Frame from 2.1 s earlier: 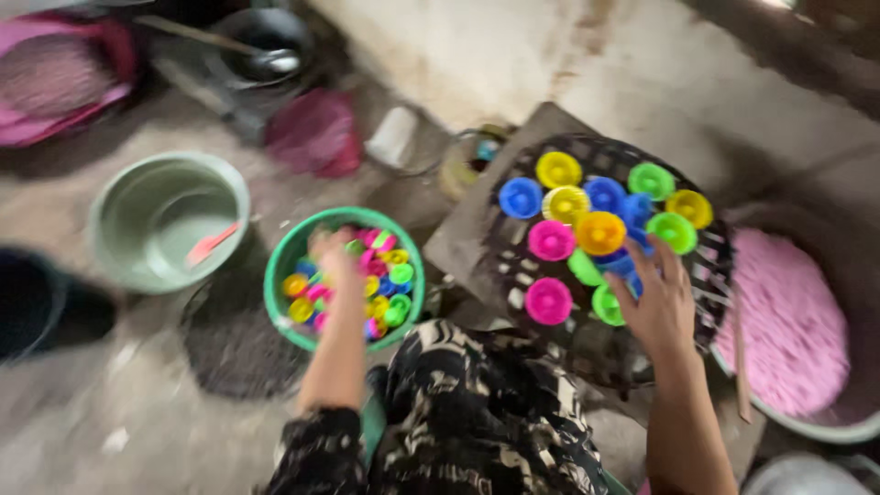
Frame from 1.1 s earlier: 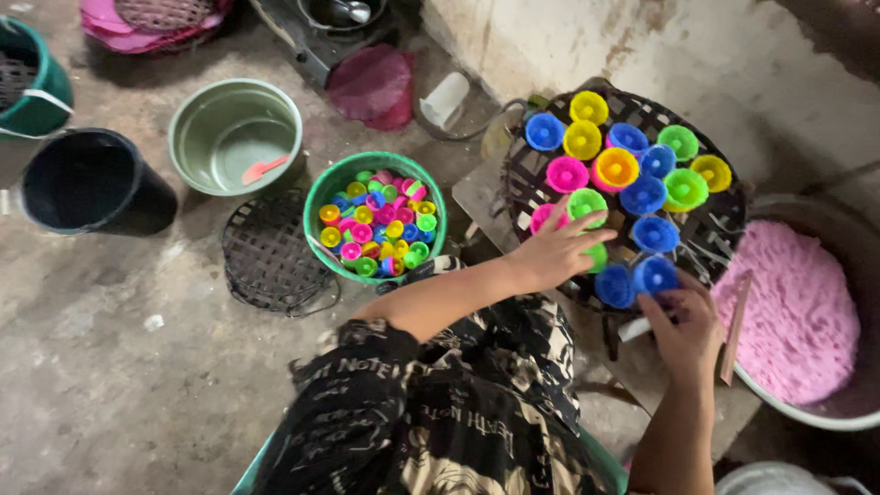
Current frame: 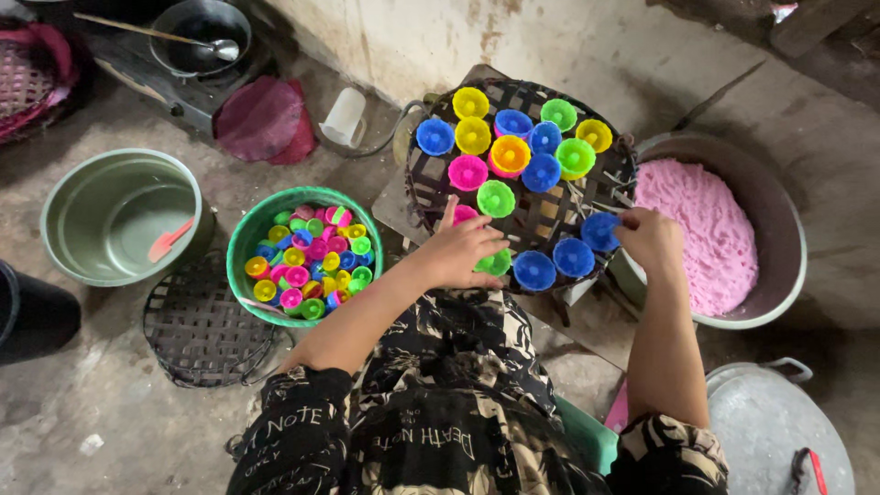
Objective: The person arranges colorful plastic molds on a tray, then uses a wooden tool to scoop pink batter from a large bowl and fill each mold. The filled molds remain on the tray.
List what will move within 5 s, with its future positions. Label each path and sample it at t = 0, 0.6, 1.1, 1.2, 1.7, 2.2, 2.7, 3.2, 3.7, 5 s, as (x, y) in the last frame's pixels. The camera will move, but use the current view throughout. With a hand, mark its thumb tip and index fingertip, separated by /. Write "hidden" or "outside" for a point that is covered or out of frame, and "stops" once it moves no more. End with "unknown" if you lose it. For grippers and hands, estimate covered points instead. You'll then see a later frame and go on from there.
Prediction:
blue plastic mold: (540, 172) (543, 173) (560, 221) stops
green plastic mold: (575, 157) (575, 157) (575, 157) (575, 157) (570, 161) (598, 168) (613, 199) stops
pink plastic mold: (467, 172) (479, 170) (474, 176) (473, 174) (483, 189) (493, 206) stops
orange-yellow plastic mold: (510, 153) (510, 153) (510, 153) (510, 153) (510, 153) (510, 153) (510, 153) (510, 155) (507, 151) (529, 191)
yellow plastic mold: hidden hidden hidden hidden hidden (580, 168) (580, 168) (579, 193) stops
left hand: (501, 284)/(504, 241) (490, 194)/(479, 187) (506, 206)/(503, 206) (507, 207)/(506, 205) (494, 173)/(483, 172) (476, 189)/(475, 189) (486, 180)/(473, 177) (494, 145)/(481, 153) (487, 146)/(485, 146) (512, 171)/(490, 175)
right hand: (618, 227)/(623, 215) (558, 173)/(568, 158) (577, 209)/(573, 198) (577, 211)/(574, 200) (581, 161)/(598, 147) (619, 167)/(625, 156) (625, 182)/(633, 176) (592, 182)/(593, 175) (594, 158)/(601, 154) (582, 149)/(595, 154)

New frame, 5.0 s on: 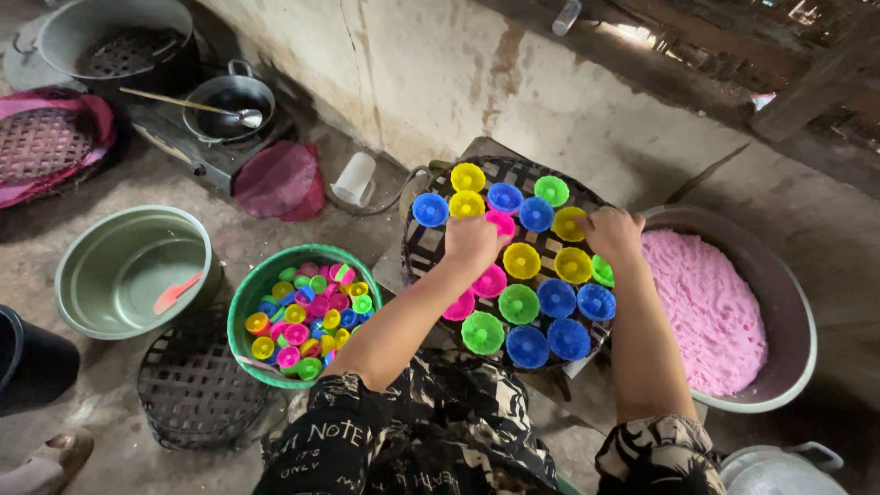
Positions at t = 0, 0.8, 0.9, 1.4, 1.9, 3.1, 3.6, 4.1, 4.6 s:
blue plastic mold: (536, 214) (536, 230) (530, 229) (521, 230) stops
pink plastic mold: (499, 224) (493, 230) (491, 226) (442, 249) (435, 255) (430, 254) (431, 264) stops
pink plastic mold: hidden hidden (493, 237) (493, 237) (462, 241) (462, 249) stops
blue plastic mold: (505, 197) (505, 197) (505, 197) (505, 197) (505, 197) (505, 197) (513, 202) (501, 227) (494, 197)
pink plastic mold: hidden hidden hidden hidden (505, 211) hidden (505, 209) (497, 243) (495, 235)
left hand: (508, 239)/(487, 243) (490, 239)/(473, 238) (487, 235)/(473, 233) (440, 255)/(424, 253) (433, 260)/(420, 257) (472, 278)/(469, 259) (436, 247)/(429, 220) (446, 244)/(436, 214) (472, 239)/(463, 211)
right hand: (576, 218)/(590, 223) (561, 237)/(557, 237) (551, 229)/(547, 219) (513, 234)/(518, 223) (468, 260)/(472, 253) (486, 231)/(474, 229) (530, 202)/(536, 191) (520, 213)/(515, 209) (516, 186)/(513, 184)

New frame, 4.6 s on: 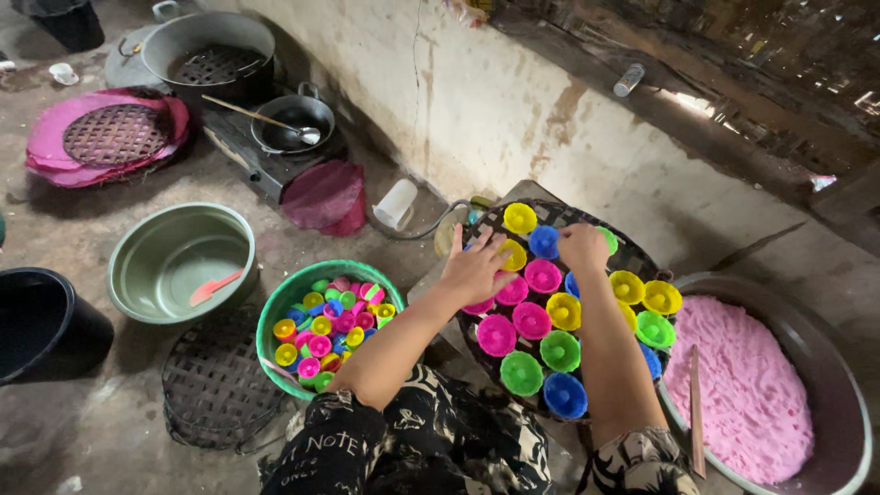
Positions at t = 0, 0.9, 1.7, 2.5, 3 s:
green plastic mold: (606, 241) (606, 241) (606, 241) (574, 229) (527, 218)
left hand: (515, 279)/(508, 251) (474, 271)/(459, 244) (467, 254)/(465, 252) (486, 244)/(482, 233) (485, 230)/(483, 224)
right hand: (563, 233)/(559, 230) (517, 217)/(517, 208) (550, 236)/(551, 227) (586, 219)/(584, 210) (539, 208)/(546, 199)

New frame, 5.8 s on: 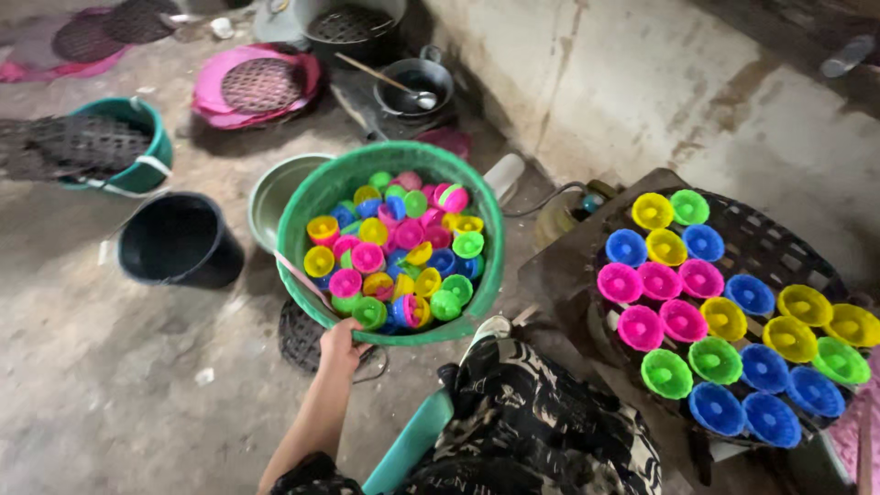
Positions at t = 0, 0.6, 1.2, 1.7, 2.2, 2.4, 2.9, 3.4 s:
green plastic basin of molds: (390, 243) (385, 292) (388, 295) (390, 297) (399, 292) (394, 291) (384, 291) (393, 283)
stack of colorful molds: (452, 198) (476, 213) (490, 198) (493, 182) (488, 217) (495, 230) (497, 264) (500, 284)
left hand: (358, 322)/(353, 317) (325, 412)/(320, 400) (331, 422)/(329, 406) (331, 423)/(333, 409) (335, 424)/(334, 407) (333, 428)/(335, 413) (337, 432)/(336, 416) (338, 434)/(338, 419)
right hand: (721, 484)/(734, 451) (486, 271)/(471, 221) (483, 237)/(482, 207) (468, 220)/(480, 183) (471, 248)/(454, 207) (482, 263)/(469, 214) (477, 300)/(473, 248) (487, 317)/(473, 269)

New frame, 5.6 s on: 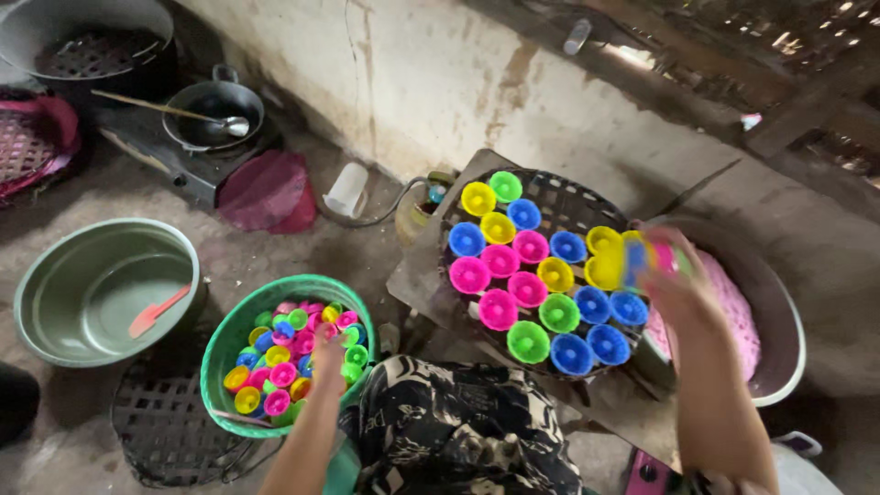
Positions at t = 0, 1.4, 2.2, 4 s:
stack of colorful molds: (646, 261) (571, 178) (568, 170) (618, 219)
left hand: (348, 339)/(332, 317) (446, 390)/(435, 357) (448, 389)/(436, 357) (379, 265)/(358, 246)
right hand: (648, 280)/(648, 246) (553, 186)/(573, 164) (547, 175)/(576, 161) (614, 214)/(638, 165)

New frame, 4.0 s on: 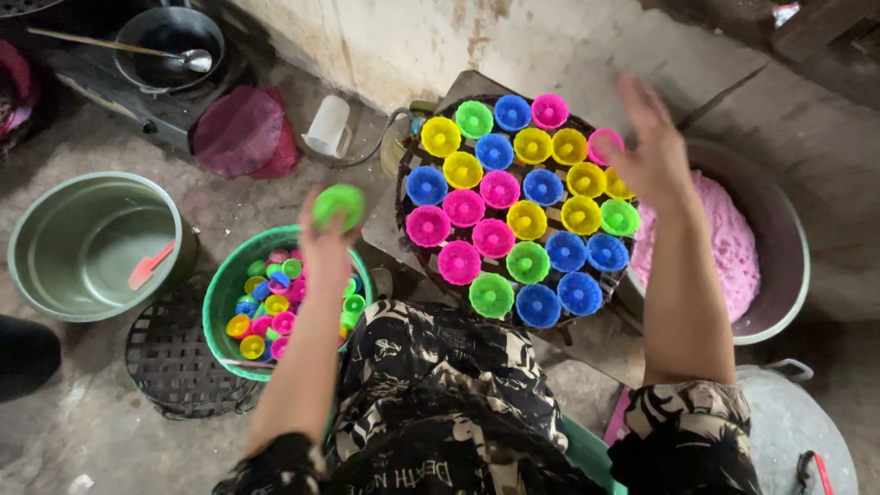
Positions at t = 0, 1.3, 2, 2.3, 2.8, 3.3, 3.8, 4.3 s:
left hand: (340, 213)/(317, 193) (495, 151)/(481, 110) (493, 150)/(476, 101) (491, 219)/(482, 173) (492, 237)/(487, 195) (485, 230)/(476, 187) (383, 269)/(365, 231) (405, 317)/(407, 283)
right hand: (593, 145)/(624, 81) (507, 140)/(515, 100) (526, 152)/(538, 104) (491, 229)/(490, 178) (493, 266)/(495, 204) (534, 263)/(548, 198) (562, 326)/(569, 324) (544, 316)/(557, 301)

